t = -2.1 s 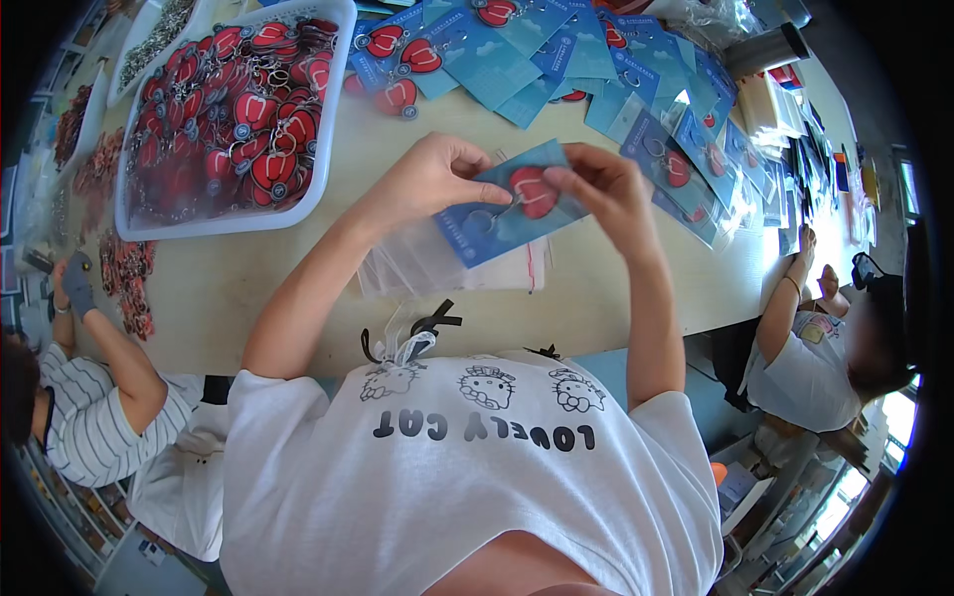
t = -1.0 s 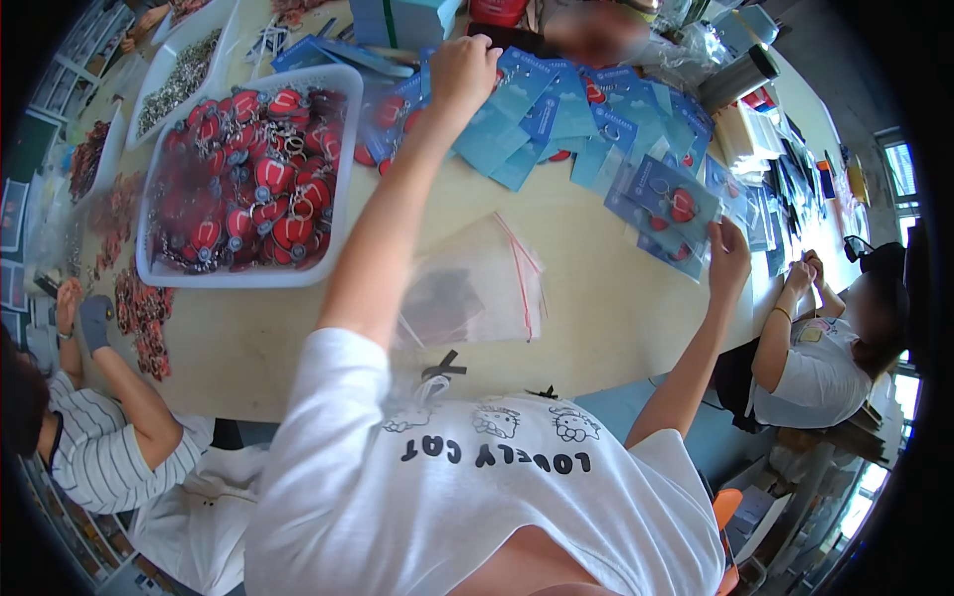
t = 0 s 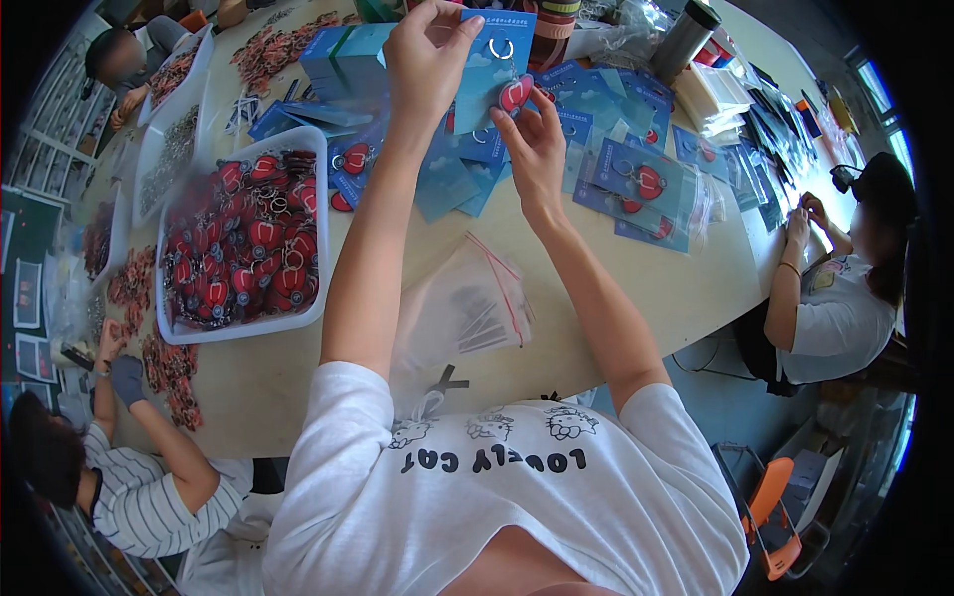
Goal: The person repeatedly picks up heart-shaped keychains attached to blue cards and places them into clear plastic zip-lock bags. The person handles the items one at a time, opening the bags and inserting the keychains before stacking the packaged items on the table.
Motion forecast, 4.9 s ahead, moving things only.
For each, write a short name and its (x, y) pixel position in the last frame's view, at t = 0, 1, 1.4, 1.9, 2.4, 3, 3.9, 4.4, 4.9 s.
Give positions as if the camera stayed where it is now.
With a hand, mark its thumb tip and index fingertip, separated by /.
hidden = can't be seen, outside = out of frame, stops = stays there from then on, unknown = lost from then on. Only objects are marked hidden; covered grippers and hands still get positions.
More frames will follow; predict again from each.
blue card with heart keychain: (493, 72) (474, 145) (530, 194) (538, 210) (540, 218) (487, 268) (483, 313) (627, 188) (591, 223)
clear plastic bag: hidden hidden (438, 311) (443, 303) (437, 307) (477, 274) (488, 308) (635, 189) (596, 231)
blue card with heart keychain: hidden hidden (428, 171) (428, 171) (428, 171) (428, 171) (428, 171) (428, 171) (439, 153)
left hand: (474, 19)/(463, 19) (448, 137)/(426, 127) (457, 284)/(440, 271) (437, 275)/(436, 266) (455, 270)/(456, 274) (481, 271)/(478, 268) (520, 291)/(522, 251) (424, 134)/(407, 117) (429, 139)/(411, 131)
right hand: (491, 116)/(523, 92) (528, 163)/(524, 151) (577, 212)/(582, 206) (586, 220)/(582, 209) (594, 209)/(586, 195) (531, 244)/(533, 225) (557, 276)/(545, 256) (672, 185)/(699, 166) (387, 207)/(393, 170)

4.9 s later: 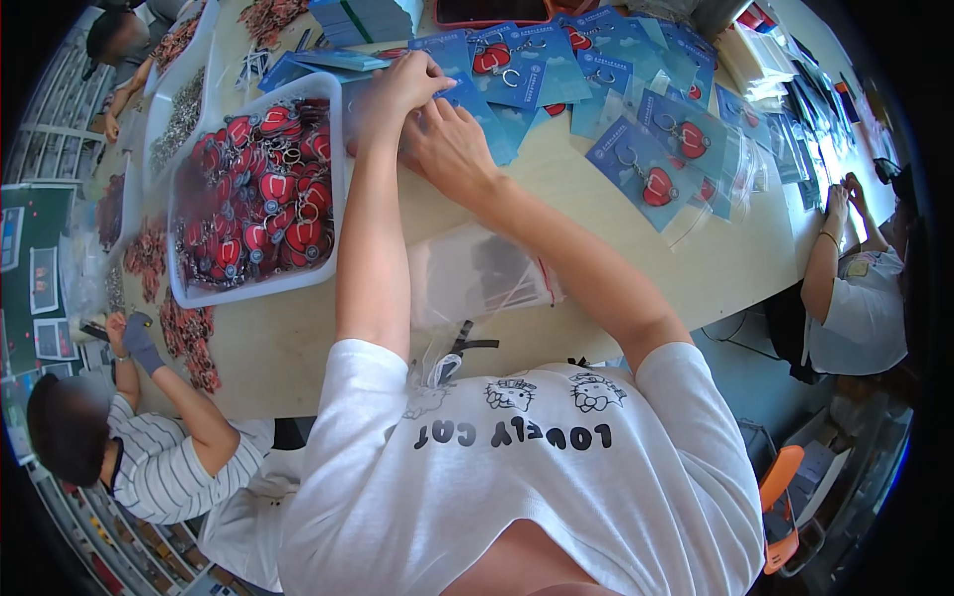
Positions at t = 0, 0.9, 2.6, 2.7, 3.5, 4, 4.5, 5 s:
blue card with heart keychain: (464, 95) (496, 93) (569, 145) (566, 147) (510, 233) (497, 270) (679, 143) (676, 143)
clear plastic bag: hidden hidden (462, 250) (464, 247) (501, 239) (504, 267) (685, 146) (684, 146)
left hand: (453, 82)/(432, 75) (466, 38)/(463, 38) (475, 226)/(472, 225) (477, 223)/(475, 223) (512, 239)/(509, 210) (542, 238)/(530, 193) (492, 197)/(468, 154) (510, 148)/(488, 115)
right hand: (407, 154)/(413, 115) (500, 138)/(540, 94) (626, 144)/(617, 137) (624, 142)/(613, 134) (556, 202)/(561, 190) (573, 240)/(562, 227) (738, 157)/(748, 151) (494, 73)/(515, 38)

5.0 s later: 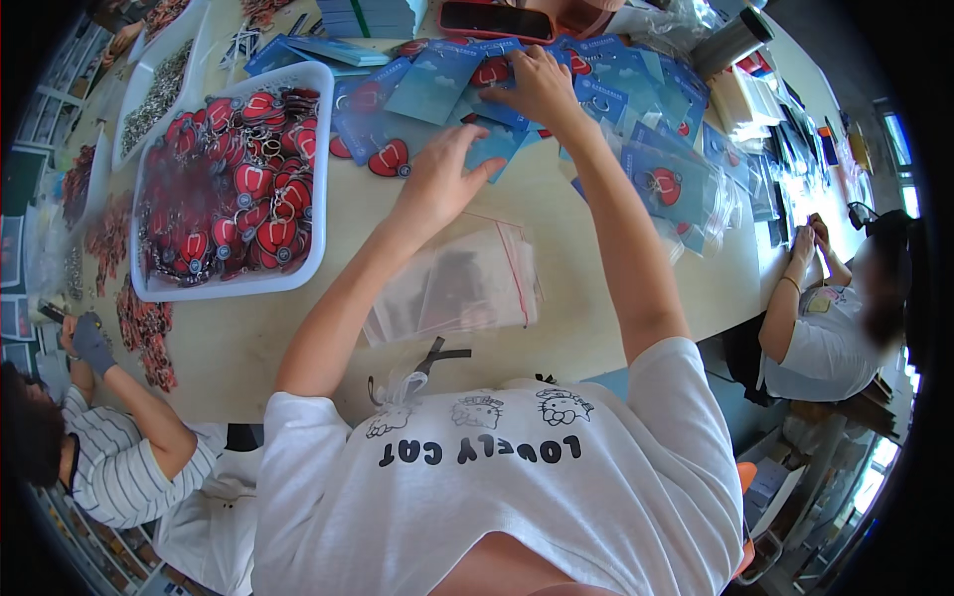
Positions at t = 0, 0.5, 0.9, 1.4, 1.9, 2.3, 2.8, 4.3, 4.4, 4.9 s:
blue card with heart keychain: (499, 82) (515, 129) (521, 200) (593, 179) (575, 180) (578, 196) (589, 231) (513, 253) (549, 245) (678, 178)
clear plastic bag: hidden hidden hidden (444, 285) (454, 271) (454, 276) (448, 277) (523, 253) (559, 243) (686, 182)
left hand: (498, 166)/(479, 130) (501, 153)/(487, 119) (486, 190)/(498, 145) (470, 256)/(454, 229) (477, 251)/(475, 226) (484, 258)/(483, 240) (503, 249)/(498, 230) (568, 247)/(567, 214) (578, 211)/(575, 179) (507, 101)/(513, 71)
right hand: (488, 86)/(515, 53) (525, 131)/(557, 114) (558, 188)/(559, 158) (639, 197)/(635, 181) (623, 178)/(614, 166) (631, 191)/(618, 180) (633, 214)/(622, 200) (595, 255)/(586, 245) (633, 233)/(624, 221) (556, 147)/(598, 105)

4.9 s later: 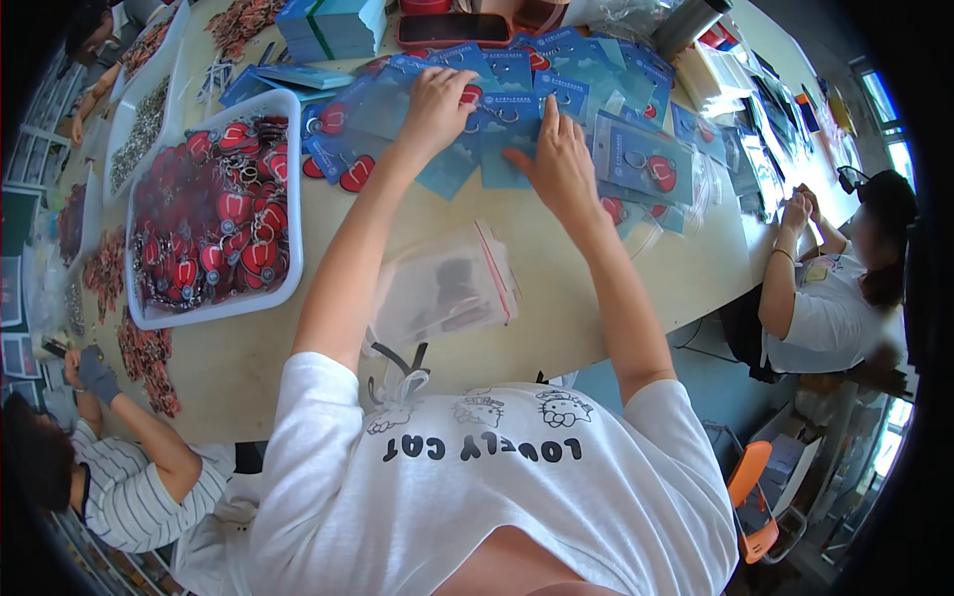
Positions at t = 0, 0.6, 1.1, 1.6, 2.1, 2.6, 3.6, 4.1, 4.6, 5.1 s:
blue card with heart keychain: (510, 137) (526, 136) (485, 129) (471, 132) (489, 131) (491, 141) (550, 183) (558, 170) (528, 239) (472, 268)
clear plastic bag: hidden hidden hidden hidden hidden hidden (424, 284) (429, 268) (439, 272) (483, 263)
left hand: (476, 107)/(479, 77) (515, 175)/(496, 162) (510, 171)/(500, 141) (508, 185)/(492, 150) (501, 180)/(488, 152) (494, 205)/(473, 167) (427, 247)/(422, 244) (444, 237)/(438, 236) (481, 248)/(472, 236) (494, 246)/(486, 230)
right hand: (526, 147)/(563, 100) (569, 116)/(567, 111) (521, 185)/(542, 149) (493, 176)/(534, 132) (525, 189)/(509, 162) (555, 169)/(543, 162) (599, 196)/(591, 183) (609, 170)/(598, 163) (567, 221)/(562, 214) (531, 247)/(535, 240)

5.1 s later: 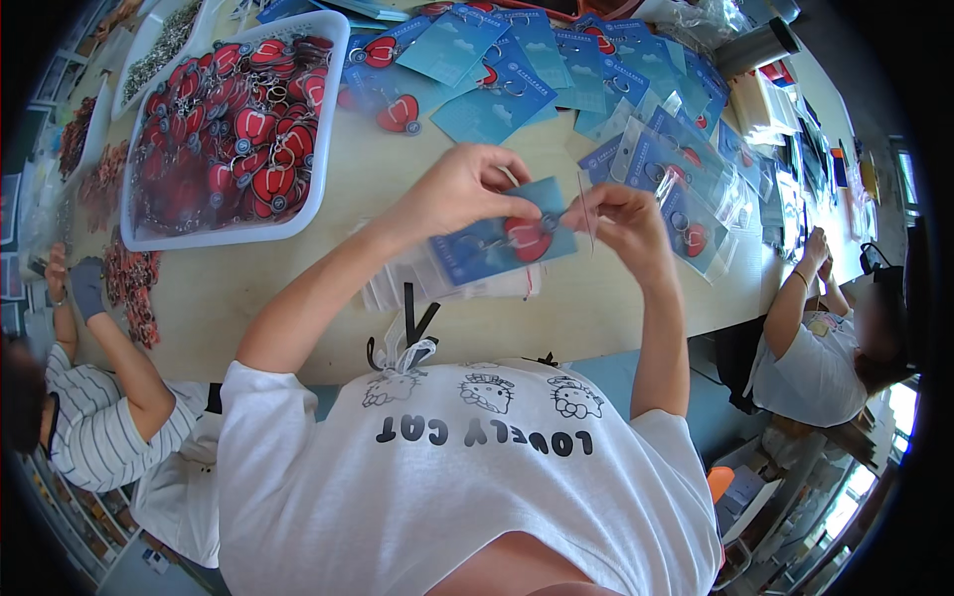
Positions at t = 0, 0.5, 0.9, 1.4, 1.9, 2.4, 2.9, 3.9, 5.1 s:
blue card with heart keychain: (504, 232) (650, 158) (703, 163) stops
clear plastic bag: (514, 229) (660, 163) (711, 170) stops
blue card with heart keychain: (453, 45) (453, 45) (464, 24) outside (631, 19) (604, 88) (598, 153) (574, 201) (593, 267)
clear plastic bag: hidden hidden hidden hidden hidden hidden (455, 235) (472, 233) (581, 264)
left hand: (530, 214)/(523, 196) (525, 76)/(497, 45) (480, 52)/outside (573, 25)/outside (597, 42)/(588, 12) (519, 177)/(500, 141) (460, 211)/(449, 200) (503, 205)/(500, 191) (611, 260)/(616, 240)
right hand: (567, 223)/(571, 217) (702, 204)/(697, 191) (722, 171)/(767, 163) (567, 8)/outside (641, 27)/(628, 4) (636, 143)/(647, 132) (632, 184)/(635, 183) (622, 194)/(619, 187) (602, 279)/(598, 261)

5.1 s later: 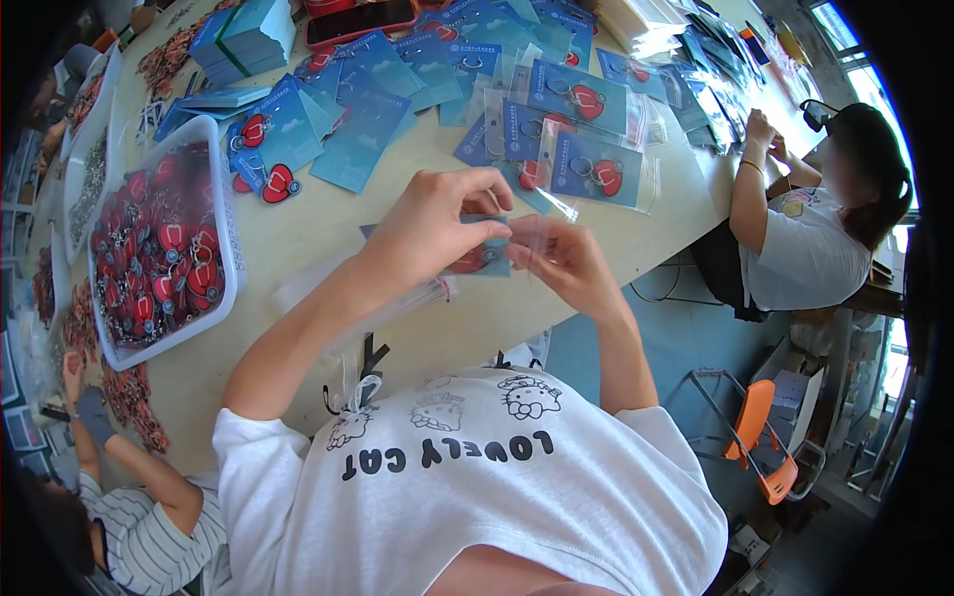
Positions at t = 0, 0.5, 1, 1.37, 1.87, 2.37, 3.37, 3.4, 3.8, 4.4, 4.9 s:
blue card with heart keychain: (578, 98) (578, 98) (569, 103) (576, 130) hidden hidden hidden hidden hidden hidden hidden
clear plastic bag: (589, 101) (589, 101) (580, 107) (586, 134) hidden hidden hidden hidden hidden hidden hidden
blue card with heart keychain: (470, 247) (573, 166) (554, 175) (563, 187) hidden hidden hidden hidden hidden hidden hidden
clear plastic bag: (480, 247) (584, 169) (565, 179) (573, 192) hidden hidden hidden hidden hidden hidden hidden
stack of bagged keychain cards: (559, 149) (559, 149) (570, 142) (578, 148) (554, 139) (541, 166) (580, 173) (582, 171) (590, 168) (637, 183) (592, 125)
left hand: (503, 233)/(501, 211) (558, 225)/(580, 160) (541, 206)/(570, 175) (545, 203)/(570, 123) (517, 212)/(507, 131) (508, 235)/(466, 95) (502, 208)/(547, 158) (505, 209)/(551, 159) (512, 195)/(556, 155) (555, 210)/(597, 153) (534, 148)/(546, 86)
right hand: (509, 254)/(503, 238) (624, 195)/(618, 184) (605, 97)/(601, 70) (603, 158)/(592, 121) (585, 191)/(590, 127) (565, 222)/(558, 127) (571, 222)/(571, 133) (571, 220)/(572, 130) (587, 228)/(590, 127) (625, 217)/(661, 185) (662, 88)/(673, 76)

